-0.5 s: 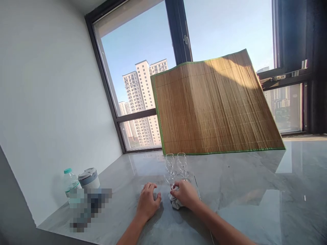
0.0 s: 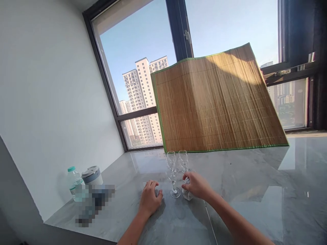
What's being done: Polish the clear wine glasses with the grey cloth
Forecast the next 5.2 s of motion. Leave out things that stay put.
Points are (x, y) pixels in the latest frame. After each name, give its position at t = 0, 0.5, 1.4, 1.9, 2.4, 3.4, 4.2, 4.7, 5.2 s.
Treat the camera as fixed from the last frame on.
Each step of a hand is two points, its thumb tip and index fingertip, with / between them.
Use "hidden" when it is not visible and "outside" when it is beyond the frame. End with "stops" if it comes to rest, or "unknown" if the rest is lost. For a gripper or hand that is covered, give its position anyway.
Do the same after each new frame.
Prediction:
grey cloth: (187, 194) (181, 201) (178, 195) (181, 189) (183, 186) (187, 179) stops
dark smartphone: (96, 206) (96, 206) (96, 206) (96, 206) (96, 206) (96, 206) (101, 204) (102, 195) (106, 193)
left hand: (160, 190)/(160, 187) (160, 191)/(160, 188) (160, 191)/(160, 188) (158, 190)/(159, 189) (157, 189)/(158, 187) (158, 189)/(159, 187) (104, 201)/(99, 194) stops
right hand: (185, 186)/(184, 181) (176, 190)/(177, 186) (175, 183)/(175, 185) (186, 184)/(178, 179) (185, 191)/(178, 179) (187, 181)/(187, 158) (187, 182)/(182, 163) stops

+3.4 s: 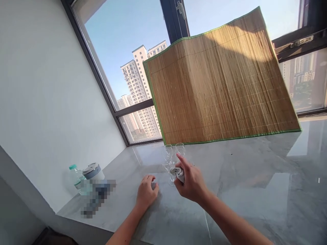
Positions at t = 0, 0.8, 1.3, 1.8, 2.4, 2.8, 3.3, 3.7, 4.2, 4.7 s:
grey cloth: (179, 174) (182, 174) (181, 174) (181, 174) (181, 173) (185, 165) (201, 154) (211, 151) (210, 157) (221, 152)
clear wine glass: (171, 171) (171, 171) (171, 171) (171, 171) (171, 171) (171, 171) (170, 172) (186, 163) (197, 155) (206, 159)
dark smartphone: (98, 198) (100, 199) (98, 192) (98, 191) (98, 198) (92, 199) stops
left hand: (155, 183)/(157, 180) (106, 195)/(102, 188) (106, 195)/(103, 190) (105, 195)/(103, 189) (106, 194)/(103, 193) (125, 182)/(123, 177) (175, 176)/(173, 180) (191, 171)/(195, 174) (193, 165)/(196, 168) (198, 167)/(201, 167)
right hand: (180, 176)/(178, 153) (182, 176)/(177, 157) (182, 176)/(178, 158) (182, 176)/(177, 158) (182, 176)/(178, 157) (186, 167)/(187, 148) (198, 155)/(212, 142) (208, 149)/(221, 142) (210, 160)/(204, 145) (217, 154)/(217, 144)

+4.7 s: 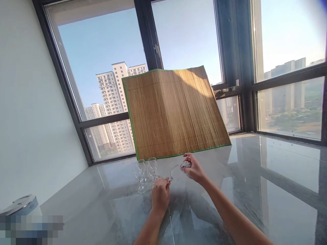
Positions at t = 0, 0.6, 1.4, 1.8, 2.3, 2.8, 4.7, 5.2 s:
grey cloth: (186, 165) (183, 174) (189, 170) (192, 168) (179, 173) (170, 181) (176, 176) (176, 183)
clear wine glass: (175, 174) (169, 172) (186, 166) stops
clear wine glass: (153, 172) (153, 172) (153, 172) (153, 172) (153, 176) (162, 181) (173, 174) (172, 171)
left hand: (168, 183)/(171, 183) (170, 179)/(172, 177) (156, 181)/(151, 175) (153, 180)/(145, 177) (157, 180)/(155, 177) (167, 185)/(173, 182) (145, 179)/(136, 171) (140, 180)/(132, 178)
right hand: (183, 168)/(183, 158) (178, 170)/(179, 159) (187, 169)/(190, 161) (189, 167)/(194, 159) (177, 173)/(178, 161) (173, 181)/(163, 171) (175, 176)/(175, 167) (176, 186)/(173, 180)

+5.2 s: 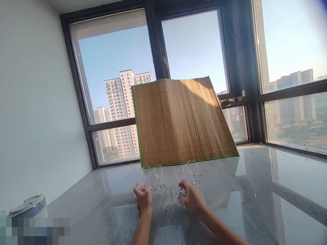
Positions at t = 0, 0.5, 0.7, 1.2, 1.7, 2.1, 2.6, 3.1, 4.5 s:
grey cloth: (183, 193) (179, 203) (179, 200) (177, 202) (175, 192) (179, 184) (183, 184) (178, 189) (205, 186)
clear wine glass: (144, 186) (148, 183) (150, 183) (157, 182) (165, 184) (170, 186) (173, 186) (174, 193) (202, 181)
left hand: (145, 187)/(138, 184) (149, 188)/(146, 182) (153, 188)/(150, 181) (159, 188)/(157, 180) (161, 190)/(161, 178) (167, 193)/(175, 185) (168, 191)/(172, 183) (177, 195)/(173, 181) (151, 181)/(146, 178)
right hand: (183, 196)/(180, 189) (182, 200)/(178, 195) (183, 196)/(179, 190) (179, 202)/(179, 185) (176, 195)/(172, 178) (182, 186)/(176, 173) (180, 186)/(179, 173) (176, 196)/(176, 179) (201, 184)/(209, 178)

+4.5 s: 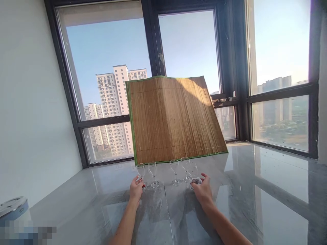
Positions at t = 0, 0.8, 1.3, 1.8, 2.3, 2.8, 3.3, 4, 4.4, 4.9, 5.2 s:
grey cloth: (197, 182) (172, 195) (183, 189) (200, 175) (206, 169) (205, 173) (209, 179) (211, 181) (208, 181) (206, 183) (201, 198)
clear wine glass: (141, 176) (169, 191) (171, 187) (178, 190) (174, 191) (174, 188) (176, 186) (182, 182) stops
clear wine glass: (153, 175) (153, 175) (153, 175) (153, 175) (153, 175) (153, 175) (153, 175) (153, 175) (154, 175) (159, 180) (178, 188)
left hand: (144, 178)/(140, 176) (169, 190)/(174, 193) (165, 185)/(170, 184) (175, 191)/(176, 196) (178, 193)/(176, 189) (177, 201)/(178, 203) (182, 207)/(183, 198) (174, 189)/(176, 192) (153, 178)/(148, 173) (162, 183)/(162, 182) (173, 189)/(175, 191)
right hand: (193, 180)/(201, 174) (179, 201)/(167, 195) (181, 188)/(180, 179) (194, 171)/(198, 167) (203, 166)/(207, 161) (202, 170)/(205, 164) (207, 178)/(208, 171) (209, 179)/(210, 171) (206, 181)/(207, 172) (202, 182)/(205, 173) (196, 197)/(196, 185)

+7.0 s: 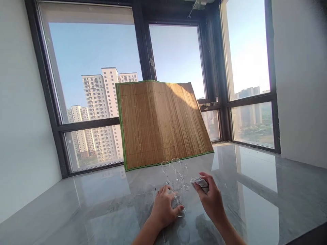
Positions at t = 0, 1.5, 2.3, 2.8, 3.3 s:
grey cloth: (201, 182) (199, 187) (198, 189) (199, 191) (199, 192)
clear wine glass: (177, 202) (171, 199) (127, 183) stops
left hand: (183, 208)/(178, 193) (176, 205)/(176, 204) (128, 194)/(124, 195) outside/(27, 240) outside
right hand: (195, 181)/(199, 174) (195, 187)/(196, 177) (193, 189)/(195, 180) stops

